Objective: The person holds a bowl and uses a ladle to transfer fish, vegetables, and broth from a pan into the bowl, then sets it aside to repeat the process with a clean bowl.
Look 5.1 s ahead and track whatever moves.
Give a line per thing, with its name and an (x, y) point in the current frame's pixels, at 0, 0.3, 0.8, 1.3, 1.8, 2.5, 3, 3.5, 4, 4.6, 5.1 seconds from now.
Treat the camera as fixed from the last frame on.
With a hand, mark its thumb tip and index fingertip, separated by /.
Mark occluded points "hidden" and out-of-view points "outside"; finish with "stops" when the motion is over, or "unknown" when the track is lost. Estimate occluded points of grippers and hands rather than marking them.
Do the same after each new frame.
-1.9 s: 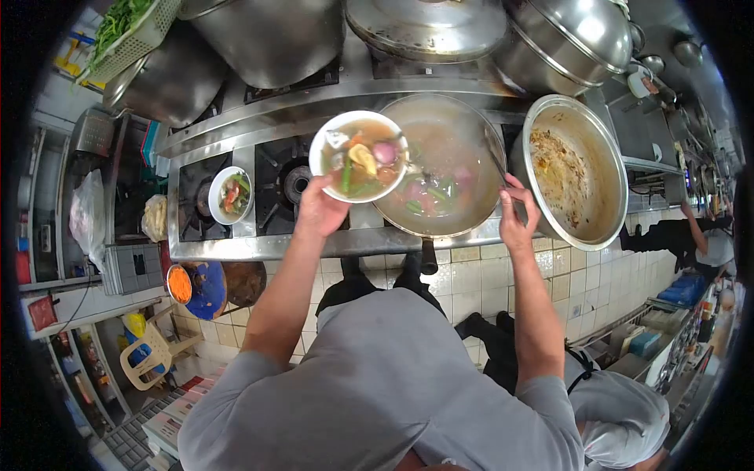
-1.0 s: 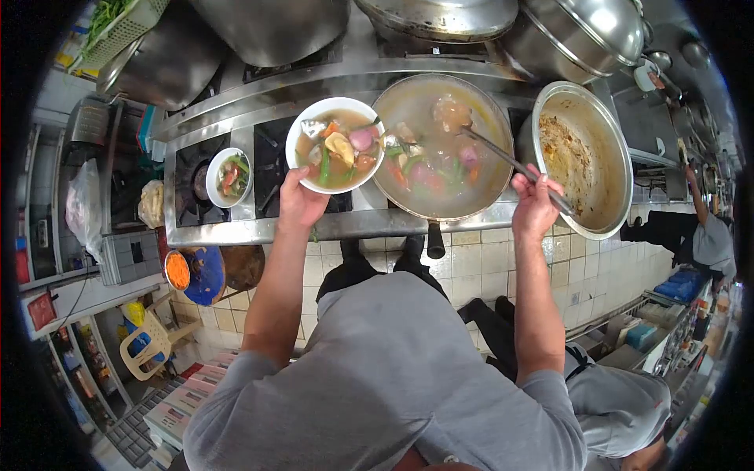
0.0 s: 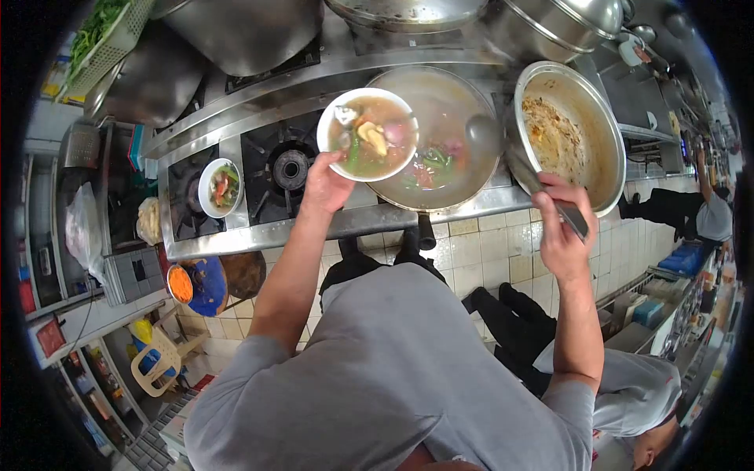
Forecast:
white bowl of soup with onion and vegetables: (368, 134) (332, 137) (298, 146) (302, 149) (372, 137) (438, 141) (471, 130) (585, 134) (677, 241) (646, 348) (614, 389)
long metal ladle: (522, 172) (498, 170) (476, 182) (488, 181) (550, 138) (572, 212) (624, 190) (700, 268) (659, 349) (621, 370) (610, 384)
left hand: (335, 153)/(348, 132) (303, 162)/(314, 137) (271, 175)/(280, 148) (278, 178)/(287, 152) (344, 159)/(352, 139) (400, 149)/(417, 140) (433, 131)/(446, 121) (582, 126)/(577, 122) (685, 234)/(678, 225) (657, 338)/(650, 342) (625, 382)/(617, 384)
right hand: (542, 196)/(548, 194) (514, 198)/(520, 198) (514, 195)/(514, 196) (542, 184)/(538, 185) (628, 162)/(618, 158) (587, 310)/(594, 291) (655, 301)/(660, 289) (700, 308)/(701, 303) (675, 355)/(669, 356) (636, 369)/(634, 366) (611, 396)/(611, 395)

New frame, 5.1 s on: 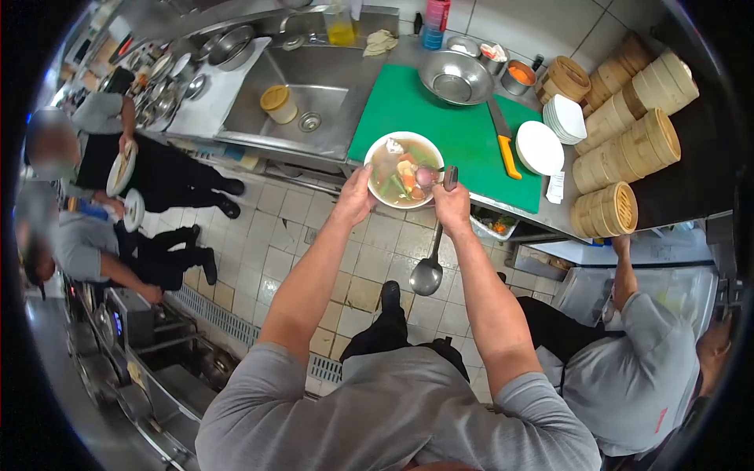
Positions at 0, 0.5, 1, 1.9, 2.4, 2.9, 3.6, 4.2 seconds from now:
white bowl of soup with onion and vegetables: (403, 170) (423, 137) (422, 143) stops
long metal ladle: (438, 235) (437, 209) (533, 343) outside outside outside outside outside
white bowl: (540, 147) (540, 147) (540, 147) (461, 340) (586, 432) (598, 424) outside outside
left hand: (367, 163)/(381, 161) (389, 125)/(379, 128) (541, 166)/(532, 174) (455, 333)/(458, 335) (579, 424)/(588, 420) (596, 419)/(596, 414) (610, 466)/(604, 468) outside
right hand: (435, 185)/(434, 189) (442, 150)/(443, 151) (528, 331)/(530, 327) outside outside outside outside outside

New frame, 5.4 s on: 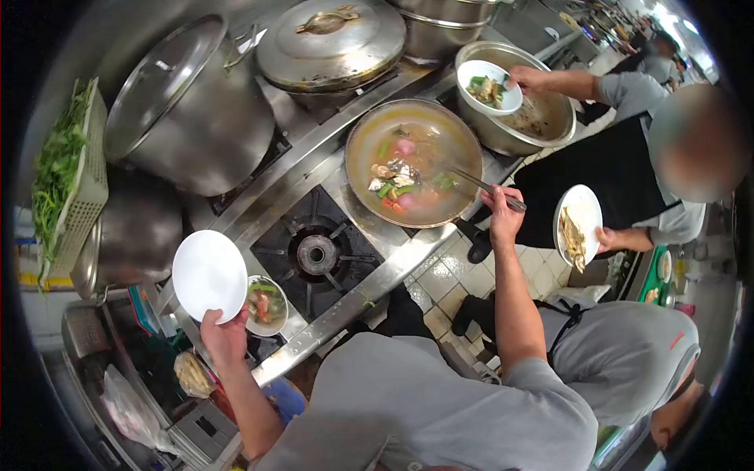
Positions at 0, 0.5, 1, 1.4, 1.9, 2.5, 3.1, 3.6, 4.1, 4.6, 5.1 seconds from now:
long metal ladle: (476, 181) (480, 180) (510, 160) (526, 132) (519, 130) (473, 163) (469, 179) (504, 143) (531, 113) (504, 155) (465, 171)
white bowl: (210, 277) (204, 270) (212, 269) (215, 267) (210, 259) (210, 270) (214, 271) (221, 265) (229, 264) stops
left hand: (218, 309)/(219, 291) (210, 304)/(213, 287) (220, 304)/(221, 283) (223, 301)/(224, 281) (217, 293)/(219, 274) (219, 304)/(220, 282) (222, 306)/(224, 285) (229, 301)/(233, 280) (238, 299)/(242, 278) (242, 291)/(246, 269) (240, 295)/(242, 273)
right hand: (499, 188)/(497, 189) (525, 193)/(523, 195) (570, 173)/(565, 172) (580, 140)/(576, 141) (585, 149)/(575, 149) (493, 186)/(493, 185) (515, 188)/(512, 189) (570, 151)/(563, 152) (583, 126)/(578, 125) (535, 205)/(543, 201) (491, 177)/(490, 179)

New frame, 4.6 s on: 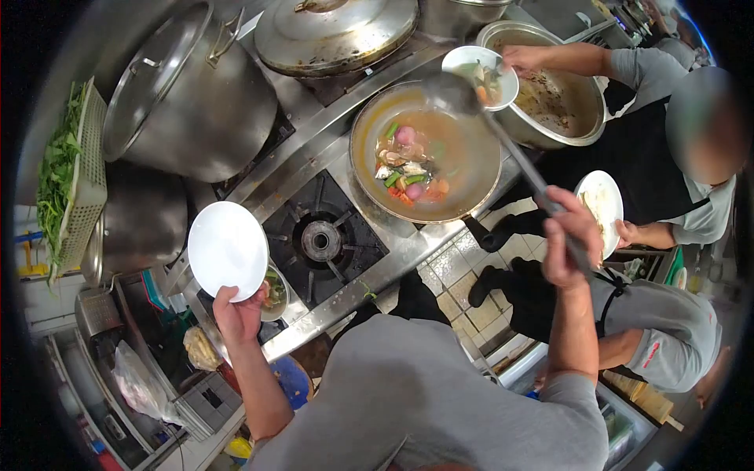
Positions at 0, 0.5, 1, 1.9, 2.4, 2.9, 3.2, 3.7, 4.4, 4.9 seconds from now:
long metal ladle: (516, 155) (477, 163) (491, 152) (554, 85) (480, 140) (475, 161) (479, 134) (469, 177) (440, 203) (494, 143)
white bowl: (227, 251) (225, 255) (240, 251) (250, 246) (262, 242) (259, 251) (269, 247) (266, 270) (279, 273) (300, 274)
left hand: (232, 286)/(239, 262) (230, 290)/(235, 266) (244, 286)/(249, 260) (250, 282)/(255, 254) (261, 275)/(270, 253) (258, 282)/(263, 261) (265, 279)/(267, 256) (265, 300)/(263, 277) (276, 305)/(275, 281) (295, 306)/(294, 282)
right hand: (548, 219)/(557, 215) (506, 172)/(505, 174) (552, 166)/(548, 167) (596, 137)/(597, 133) (502, 173)/(506, 172) (507, 176)/(507, 176) (506, 160)/(505, 155) (514, 223)/(501, 217) (471, 241)/(461, 241) (519, 163)/(518, 160)

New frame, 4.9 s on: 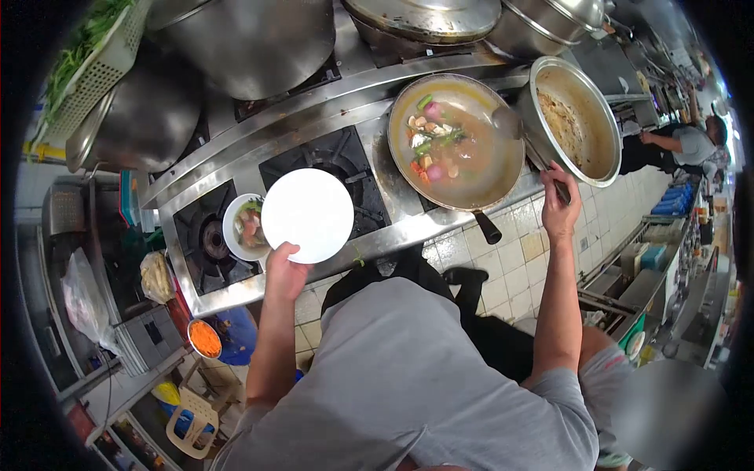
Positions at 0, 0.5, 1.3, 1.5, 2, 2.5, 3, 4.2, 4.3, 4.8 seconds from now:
long metal ladle: (533, 153) (505, 156) (495, 156) (521, 148) (562, 147) (578, 141) (521, 183) (558, 154) (553, 157) (533, 137)
white bowl: (307, 215) (323, 206) (347, 168) (404, 136) (478, 141) (443, 128) (359, 150) (454, 146) (463, 141) (411, 153)
left hand: (293, 246)/(296, 223) (325, 241)/(312, 217) (333, 200)/(305, 165) (383, 156)/(370, 113) (464, 160)/(453, 128) (427, 150)/(416, 120) (348, 186)/(336, 157) (442, 169)/(425, 143) (450, 164)/(435, 140) (401, 184)/(383, 154)
right hand: (549, 178)/(549, 175) (534, 169)/(535, 168) (538, 166)/(540, 164) (569, 161)/(570, 159) (594, 179)/(596, 177) (597, 185)/(602, 182) (548, 210)/(551, 208) (611, 178)/(610, 174) (605, 181)/(605, 177) (552, 165)/(554, 163)

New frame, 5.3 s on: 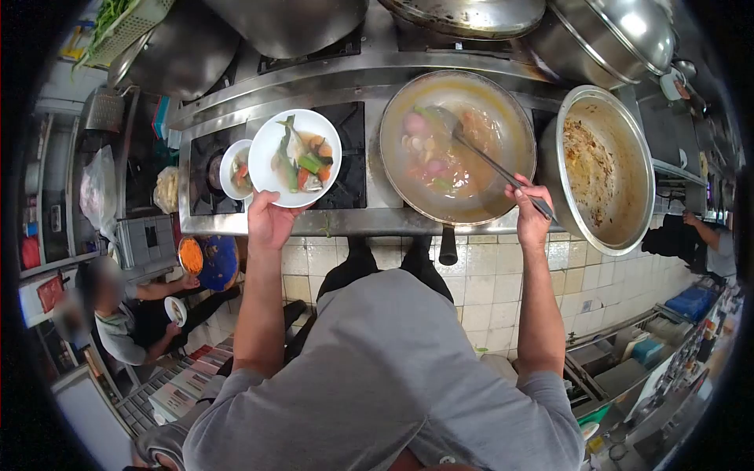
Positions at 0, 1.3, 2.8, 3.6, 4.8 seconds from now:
long metal ladle: (491, 162) (529, 162) (540, 162) (522, 194) (520, 208)
white bowl: (295, 158) (325, 166) (403, 128) (373, 136) (338, 124)
left hand: (276, 194)/(279, 161) (304, 201)/(308, 162) (375, 148)/(380, 121) (347, 158)/(350, 133) (312, 153)/(315, 126)
right hand: (518, 191)/(521, 191) (546, 199)/(549, 198) (568, 231)/(572, 230) (561, 232)/(565, 229) (537, 249)/(540, 249)

